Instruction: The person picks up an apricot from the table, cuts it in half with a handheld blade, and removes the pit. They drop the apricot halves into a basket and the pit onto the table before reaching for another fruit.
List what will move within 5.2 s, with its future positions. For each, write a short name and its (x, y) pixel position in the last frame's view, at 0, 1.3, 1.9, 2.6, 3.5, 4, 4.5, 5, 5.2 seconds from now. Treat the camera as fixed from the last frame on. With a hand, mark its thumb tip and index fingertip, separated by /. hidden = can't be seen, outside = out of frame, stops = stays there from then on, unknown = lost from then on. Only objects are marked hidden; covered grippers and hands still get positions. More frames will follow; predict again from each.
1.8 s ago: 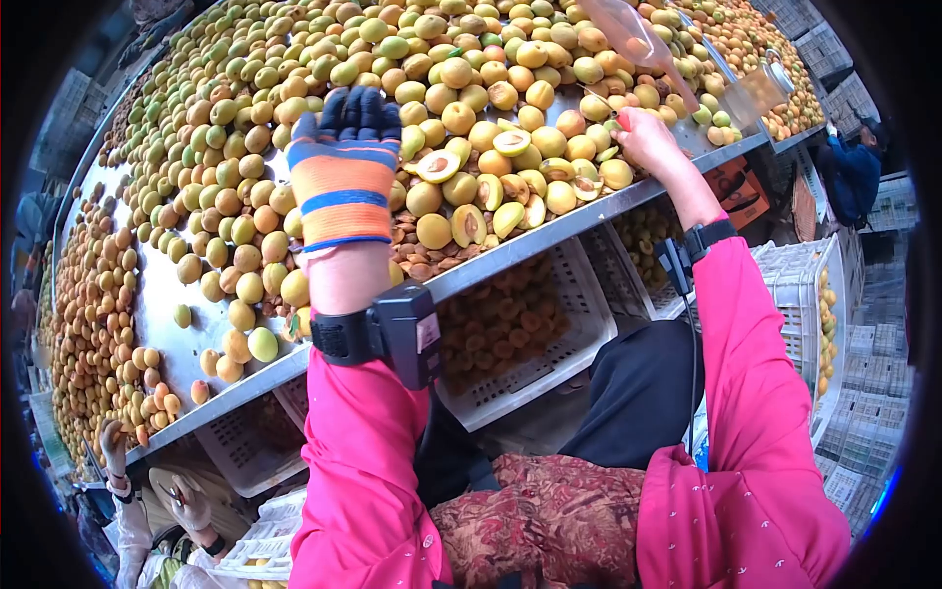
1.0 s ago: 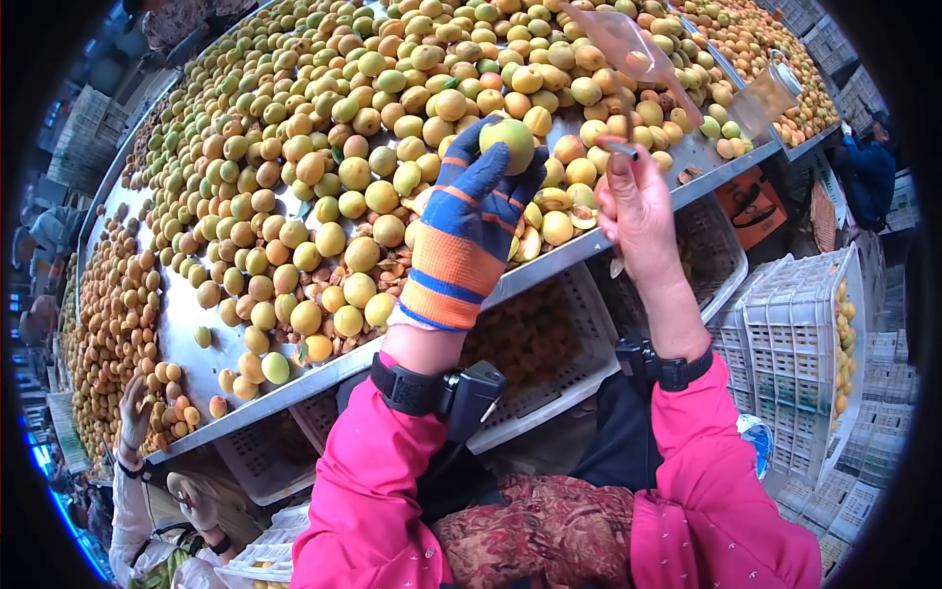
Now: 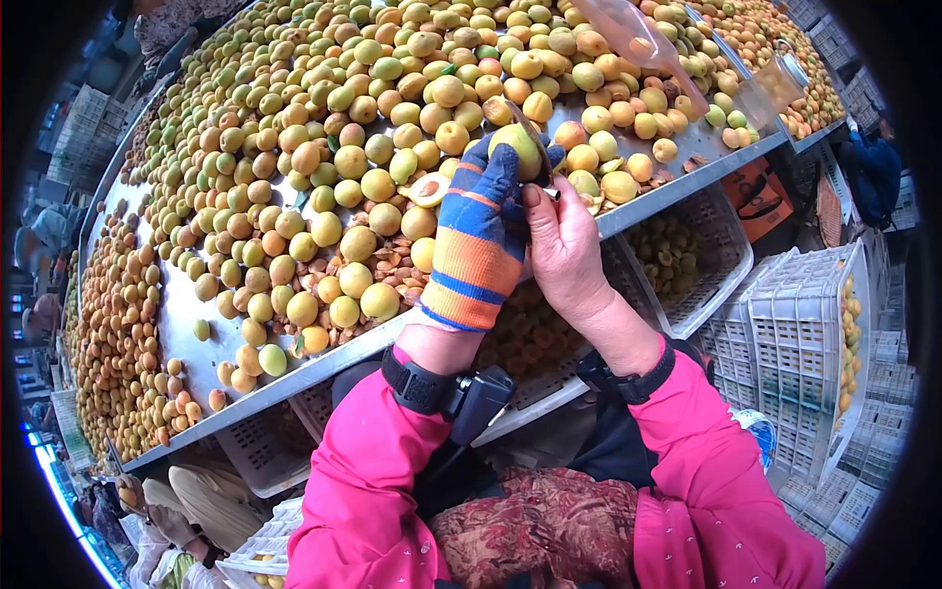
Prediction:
curved knife with red handle: (546, 186) (567, 192) (572, 193) (562, 200) (614, 168) (580, 178) (579, 182) (594, 171) (608, 166)
yellow-green apricot: (515, 152) (504, 136) (521, 150) (525, 156) (537, 160) (539, 183) hidden hidden hidden
left hand: (489, 147)/(527, 135) (482, 138)/(504, 114) (507, 143)/(525, 128) (497, 147)/(526, 144) (513, 144)/(527, 138) (511, 145)/(527, 151) (533, 160)/(526, 148) (538, 144)/(545, 153) (592, 148)/(584, 155)
right hand: (528, 189)/(526, 192) (557, 203)/(551, 212) (559, 207)/(553, 226) (553, 217)/(556, 220) (591, 179)/(574, 176) (542, 186)/(558, 174) (549, 175)/(538, 190) (575, 160)/(552, 175) (605, 158)/(567, 176)

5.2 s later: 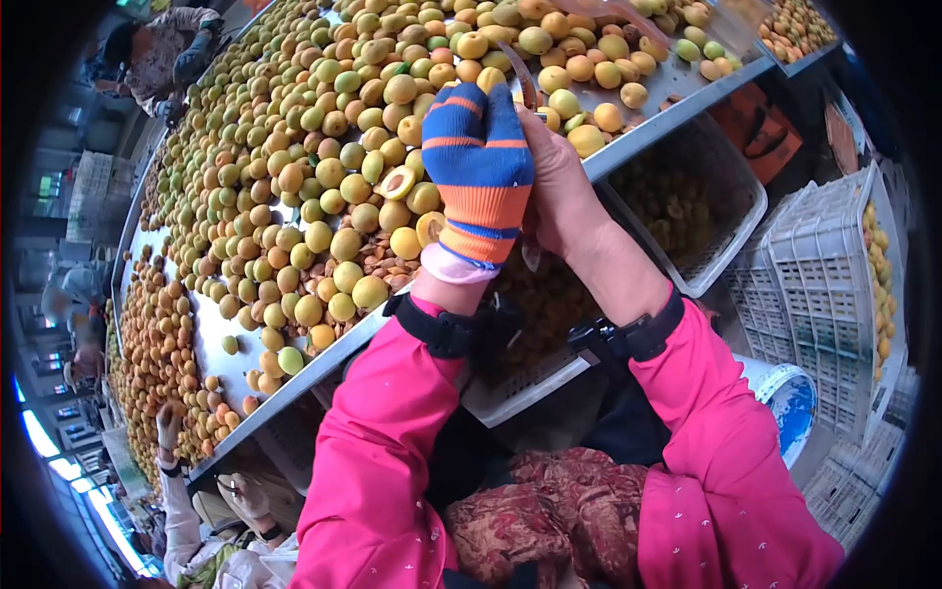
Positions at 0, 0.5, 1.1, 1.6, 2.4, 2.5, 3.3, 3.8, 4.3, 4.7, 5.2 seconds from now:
curved knife with red handle: (530, 112) (598, 118) (523, 97) (497, 126) (472, 155) (480, 156) (596, 52) (641, 64) (611, 64) (590, 60) (587, 64)
yellow-green apricot: hidden (493, 113) (476, 143) (454, 142) (453, 146) (455, 136) (463, 143) (526, 166) (534, 176) (525, 182) (522, 183)
left hand: (506, 100)/(500, 109) (428, 69)/(478, 78) (454, 117)/(484, 119) (438, 123)/(457, 122) (462, 165)/(444, 127) (466, 166)/(448, 122) (437, 125)/(461, 117) (498, 125)/(528, 132) (522, 171)/(520, 155) (508, 146)/(524, 150) (506, 144)/(520, 149)
right hand: (521, 105)/(493, 133) (600, 63)/(587, 108) (491, 101)/(495, 109) (472, 146)/(475, 123) (454, 171)/(463, 158) (460, 170)/(469, 159) (568, 44)/(564, 78) (650, 30)/(620, 83) (606, 37)/(589, 91) (573, 35)/(571, 100) (574, 35)/(573, 94)

